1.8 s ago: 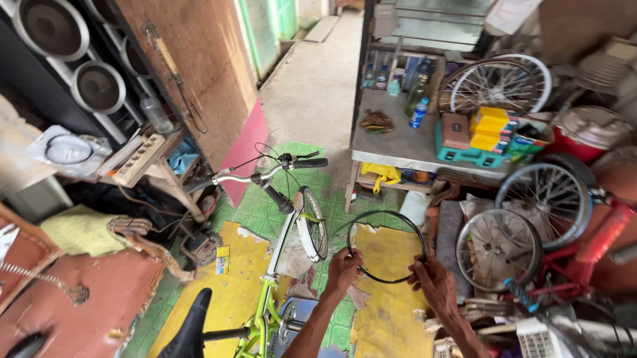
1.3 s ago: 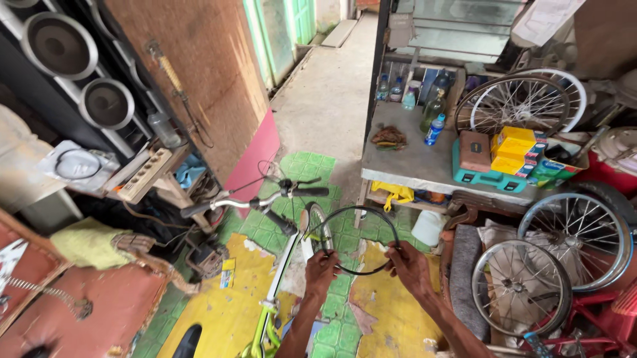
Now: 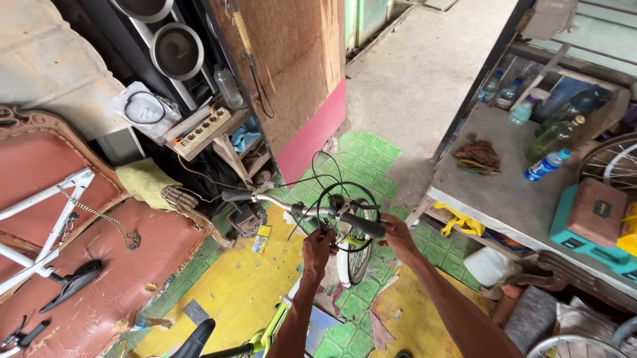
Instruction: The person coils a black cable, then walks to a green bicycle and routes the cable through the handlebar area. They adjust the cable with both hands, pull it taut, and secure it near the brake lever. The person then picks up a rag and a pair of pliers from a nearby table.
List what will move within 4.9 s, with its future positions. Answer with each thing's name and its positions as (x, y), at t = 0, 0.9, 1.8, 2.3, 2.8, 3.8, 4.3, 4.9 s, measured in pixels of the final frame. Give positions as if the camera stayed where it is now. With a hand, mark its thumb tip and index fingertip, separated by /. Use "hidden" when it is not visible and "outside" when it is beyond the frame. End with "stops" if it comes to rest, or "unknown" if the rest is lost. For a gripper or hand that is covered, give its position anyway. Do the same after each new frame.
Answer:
left hand: (331, 232)/(333, 233) (316, 254)/(311, 252) (283, 342)/(283, 340) outside outside outside outside outside
right hand: (378, 227)/(378, 215) (365, 266)/(363, 254) (309, 304)/(306, 295) outside outside outside outside outside

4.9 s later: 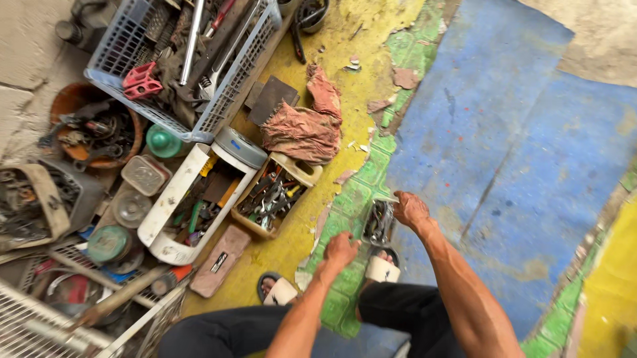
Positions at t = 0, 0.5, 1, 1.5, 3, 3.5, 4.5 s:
small clear tray of wrenches: (378, 222) (392, 226) (345, 234) (247, 254) (231, 251) stops
pinkish-red rag: (305, 127) (305, 127) (305, 127) (305, 127) (312, 113) (301, 163) (214, 195)
cut-open yellow jug of tools: (274, 195) (274, 195) (274, 195) (274, 195) (274, 195) (274, 195) (285, 183)
left hand: (365, 238)/(355, 231) (381, 232)/(369, 222) (323, 239)/(321, 232) (225, 263)/(224, 253) (236, 231)/(223, 239) (292, 180)/(295, 169) (207, 197)/(196, 199)
right hand: (392, 199)/(391, 188) (392, 198)/(391, 198) (361, 209)/(364, 206) (264, 237)/(267, 241) (322, 123)/(326, 118) (296, 174)/(293, 163) (314, 155)/(320, 152)

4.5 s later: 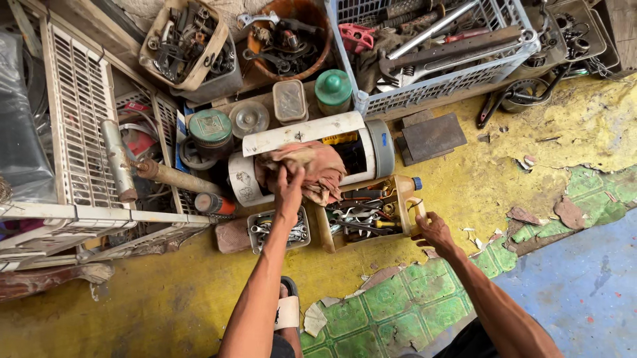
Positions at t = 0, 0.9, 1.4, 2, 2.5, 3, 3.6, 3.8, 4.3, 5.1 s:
pinkish-red rag: (307, 169) (313, 168) (313, 168) (318, 168) (302, 195) (306, 169) stops
left hand: (300, 165)/(285, 160) (326, 233)/(321, 225) (332, 246)/(326, 235) (294, 232)/(288, 226) (296, 193)/(299, 191) (300, 168)/(299, 171) (342, 200)/(332, 183) (354, 234)/(334, 226) (336, 282)/(311, 268) (218, 308)/(216, 310)
right hand: (413, 211)/(415, 214) (401, 210)/(401, 209) (379, 208)/(390, 202) (337, 183)/(346, 145) (323, 213)/(314, 203) (341, 176)/(329, 155) (375, 213)/(382, 193) (394, 238)/(403, 219) (390, 252)/(398, 226) (282, 273)/(282, 246)

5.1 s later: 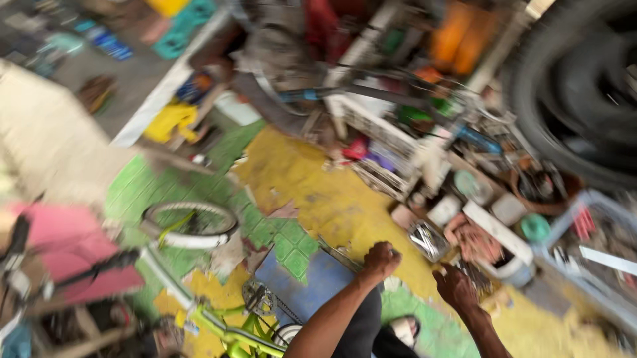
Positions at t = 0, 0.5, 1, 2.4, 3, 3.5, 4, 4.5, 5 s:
green and white bicycle: (201, 313) (201, 313) (201, 313) (209, 325) (212, 316) (211, 313) (230, 310) (268, 306) (317, 304)
left hand: (399, 250)/(392, 247) (345, 256)/(337, 255) (301, 271)/(290, 272) outside outside outside outside outside outside
right hand: (432, 269)/(439, 259) (389, 256)/(392, 242) (348, 268)/(345, 254) outside outside outside outside outside outside

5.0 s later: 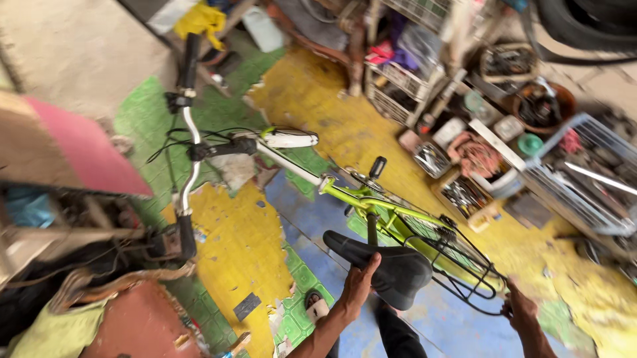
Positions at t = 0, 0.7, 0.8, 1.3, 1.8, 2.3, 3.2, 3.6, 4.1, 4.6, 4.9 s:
green and white bicycle: (333, 189) (370, 182) (371, 180) (373, 183) (389, 180) (418, 187) (385, 149) (377, 131) (366, 114) (352, 100) (346, 91)
left hand: (376, 257)/(379, 263) (439, 240)/(428, 241) (448, 233)/(438, 233) (321, 165)/(317, 165) (312, 154)/(302, 140) (341, 143)/(343, 131) (301, 92)/(310, 81) (297, 71)/(302, 56) (284, 49)/(290, 36) (268, 32)/(272, 24) (263, 20)/(267, 9)
right hand: (506, 270)/(500, 287) (533, 259)/(506, 252) (509, 252)/(482, 253) (506, 228)/(506, 237) (551, 221)/(558, 241) (606, 249)/(606, 262) (534, 213)/(531, 233) (522, 186)/(517, 213) (497, 168)/(497, 190) (475, 154)/(471, 175) (466, 141)/(471, 160)

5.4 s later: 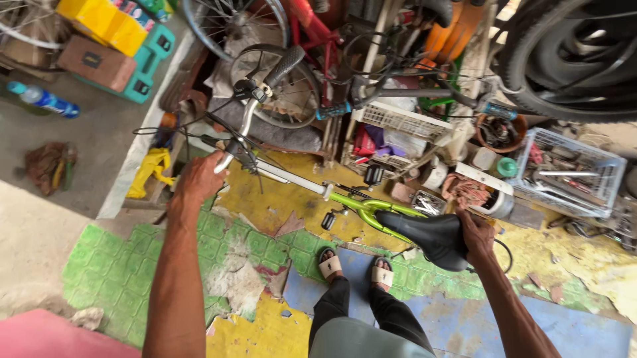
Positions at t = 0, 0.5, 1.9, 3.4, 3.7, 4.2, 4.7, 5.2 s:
green and white bicycle: (335, 196) (329, 190) (341, 210) (342, 211) (347, 199) (350, 191) (346, 200) (344, 213)
left hand: (227, 172)/(221, 156) (224, 170)/(216, 158) (252, 201)/(241, 194) (232, 206)/(227, 202) (244, 171)/(237, 168) (253, 148)/(248, 138) (250, 170)/(243, 165) (245, 198)/(238, 190)
right hand: (459, 209)/(459, 220) (453, 201)/(454, 212) (477, 227)/(482, 239) (470, 229)/(479, 239) (480, 200)/(490, 217) (489, 181)/(499, 201) (482, 201)/(494, 216) (476, 221)/(481, 228)

